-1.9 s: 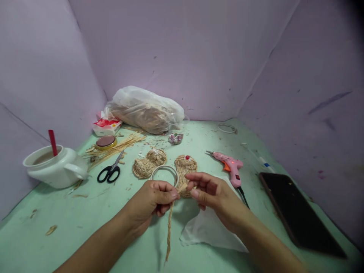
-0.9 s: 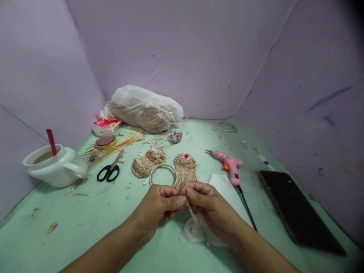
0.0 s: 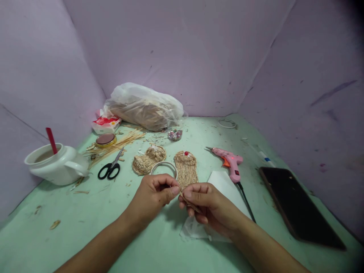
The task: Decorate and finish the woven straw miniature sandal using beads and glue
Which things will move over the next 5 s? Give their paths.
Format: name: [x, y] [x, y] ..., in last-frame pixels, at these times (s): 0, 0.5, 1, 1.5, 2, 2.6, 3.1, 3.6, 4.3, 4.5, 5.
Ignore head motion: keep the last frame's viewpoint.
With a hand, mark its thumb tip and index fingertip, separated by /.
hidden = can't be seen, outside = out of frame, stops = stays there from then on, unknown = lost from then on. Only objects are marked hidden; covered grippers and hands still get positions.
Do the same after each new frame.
braided straw strip: [192, 206] [206, 217] [213, 184] [214, 185] [214, 186] [190, 185] [188, 185] [189, 190] [202, 197] [206, 205] [193, 196]
thin white tape roll: [164, 172] [164, 172] [165, 172] [171, 169] [181, 173] [178, 179] [174, 177] [176, 181] [158, 168] [166, 179] [164, 178]
left hand: [182, 188]/[180, 193] [163, 180]/[164, 183] [154, 182]/[159, 186] [167, 185]/[168, 188] [167, 190]/[175, 195] [173, 187]/[174, 198] [176, 191]/[175, 203] [177, 190]/[181, 202] [167, 181]/[167, 188] [173, 184]/[178, 184] [175, 191]/[173, 200]
right hand: [183, 193]/[182, 201] [194, 178]/[197, 188] [209, 167]/[209, 177] [213, 175]/[208, 177] [208, 168]/[201, 169] [190, 179]/[189, 188] [190, 187]/[187, 190] [190, 189]/[190, 198] [198, 184]/[200, 192] [195, 182]/[197, 189] [189, 185]/[190, 191]

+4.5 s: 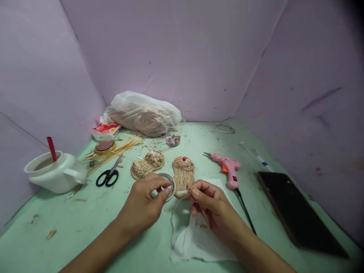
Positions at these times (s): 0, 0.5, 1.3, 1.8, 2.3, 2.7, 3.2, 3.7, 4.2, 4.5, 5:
braided straw strip: [202, 212] [189, 203] [183, 200] [182, 199] [182, 198] [181, 197] [180, 197] [178, 196] [179, 195] [193, 222] [190, 224]
left hand: [170, 191]/[175, 191] [172, 198]/[170, 207] [182, 198]/[179, 207] [182, 195]/[180, 206] [180, 194]/[179, 205] [183, 196]/[179, 198] [180, 192]/[172, 209] [178, 194]/[178, 206] [179, 195]/[181, 206] [180, 196]/[184, 210] [178, 193]/[174, 207]
right hand: [191, 188]/[194, 195] [185, 191]/[186, 198] [180, 199]/[179, 205] [180, 201]/[177, 204] [180, 200]/[178, 201] [182, 195]/[181, 201] [191, 202]/[176, 195] [183, 200]/[179, 198] [184, 199]/[182, 203] [180, 198]/[189, 196] [182, 198]/[181, 199]

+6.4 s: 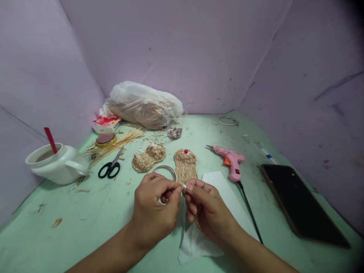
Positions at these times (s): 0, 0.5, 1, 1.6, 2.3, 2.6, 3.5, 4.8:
braided straw strip: [185, 190] [204, 214] [181, 189] [183, 189] [207, 221] [179, 188] hidden hidden
white tissue: [207, 231] [207, 231] [207, 231] [207, 231] [207, 231] [207, 231] [204, 145] [127, 148]
thin white tape roll: [164, 174] [164, 174] [164, 174] [164, 174] [164, 174] [164, 174] [164, 174] [219, 106]
left hand: [178, 188]/[181, 196] [185, 196]/[185, 186] [176, 186]/[175, 195] [178, 185]/[181, 181] [176, 191]/[181, 195] [168, 181]/[171, 189] [156, 174]/[158, 185] unknown
right hand: [185, 185]/[186, 195] [195, 204]/[199, 211] [184, 194]/[182, 189] [186, 189]/[186, 199] [184, 193]/[186, 201] [180, 187]/[179, 195] [200, 140]/[200, 134] [219, 113]/[219, 111]

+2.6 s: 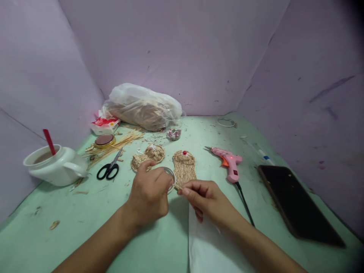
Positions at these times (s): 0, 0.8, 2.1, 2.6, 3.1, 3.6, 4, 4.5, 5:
braided straw strip: [177, 188] hidden hidden [179, 186] [178, 187] [194, 204] [202, 222] [202, 222] [195, 212]
white tissue: [214, 244] [206, 148] [127, 149] stops
thin white tape roll: [165, 180] [165, 180] [218, 109] [219, 123] stops
left hand: [167, 182]/[170, 189] [155, 175]/[157, 185] unknown
right hand: [179, 187]/[178, 196] [198, 140]/[198, 134] [217, 114]/[217, 112] [194, 148]/[190, 151] [179, 189]/[180, 202] [181, 189]/[180, 192] [184, 191]/[187, 192] [175, 190]/[178, 197] [179, 186]/[176, 192]

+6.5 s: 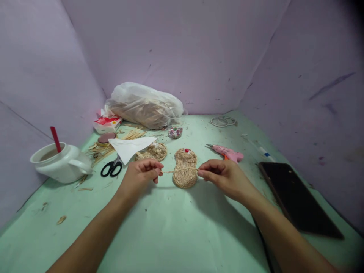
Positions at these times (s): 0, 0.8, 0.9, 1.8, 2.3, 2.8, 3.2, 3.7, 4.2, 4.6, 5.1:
braided straw strip: [179, 171] [185, 174] [185, 173] [183, 182] [183, 180] [190, 179] [189, 180] [188, 179] [188, 180] [189, 180] [190, 176]
left hand: [162, 171]/[163, 170] [170, 177]/[174, 181] [170, 176]/[174, 180] [175, 174]/[176, 176] [175, 174]/[176, 177] [180, 180]/[182, 183] [179, 181]/[182, 184] [180, 184]/[182, 189] [179, 183]/[183, 186] [179, 183]/[183, 186] [178, 181]/[180, 186]
right hand: [197, 173]/[197, 176] [197, 178]/[196, 179] [197, 179]/[195, 181] [194, 182]/[190, 183] [194, 182]/[191, 183] [199, 181]/[197, 184] [200, 181]/[196, 184] [200, 184]/[198, 189] [198, 181]/[194, 185] [199, 184]/[193, 184] [202, 175]/[196, 171]

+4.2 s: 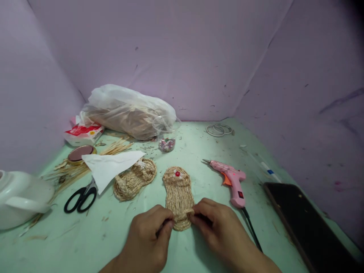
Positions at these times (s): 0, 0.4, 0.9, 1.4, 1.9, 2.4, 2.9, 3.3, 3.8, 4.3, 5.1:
braided straw strip: [182, 215] [183, 215] [184, 210] [182, 206] [183, 197] [183, 203] [182, 201] [181, 198] [183, 202] [184, 204] [181, 204]
left hand: [169, 222]/[175, 226] [170, 222]/[175, 226] [168, 223]/[171, 232] [164, 208]/[169, 213] [165, 205]/[169, 209] [162, 207]/[167, 211] [164, 215]/[169, 220] [162, 210]/[168, 214] [165, 208]/[171, 211] [166, 211]/[171, 215] [165, 203]/[170, 205]
right hand: [195, 215]/[190, 221] [196, 220]/[189, 220] [199, 207]/[192, 199] [203, 205]/[196, 205] [204, 211]/[192, 201] [205, 212]/[193, 197] [206, 210]/[194, 194] [206, 212]/[195, 194] [204, 203]/[198, 189] [201, 204]/[196, 191] [196, 203]/[192, 200]

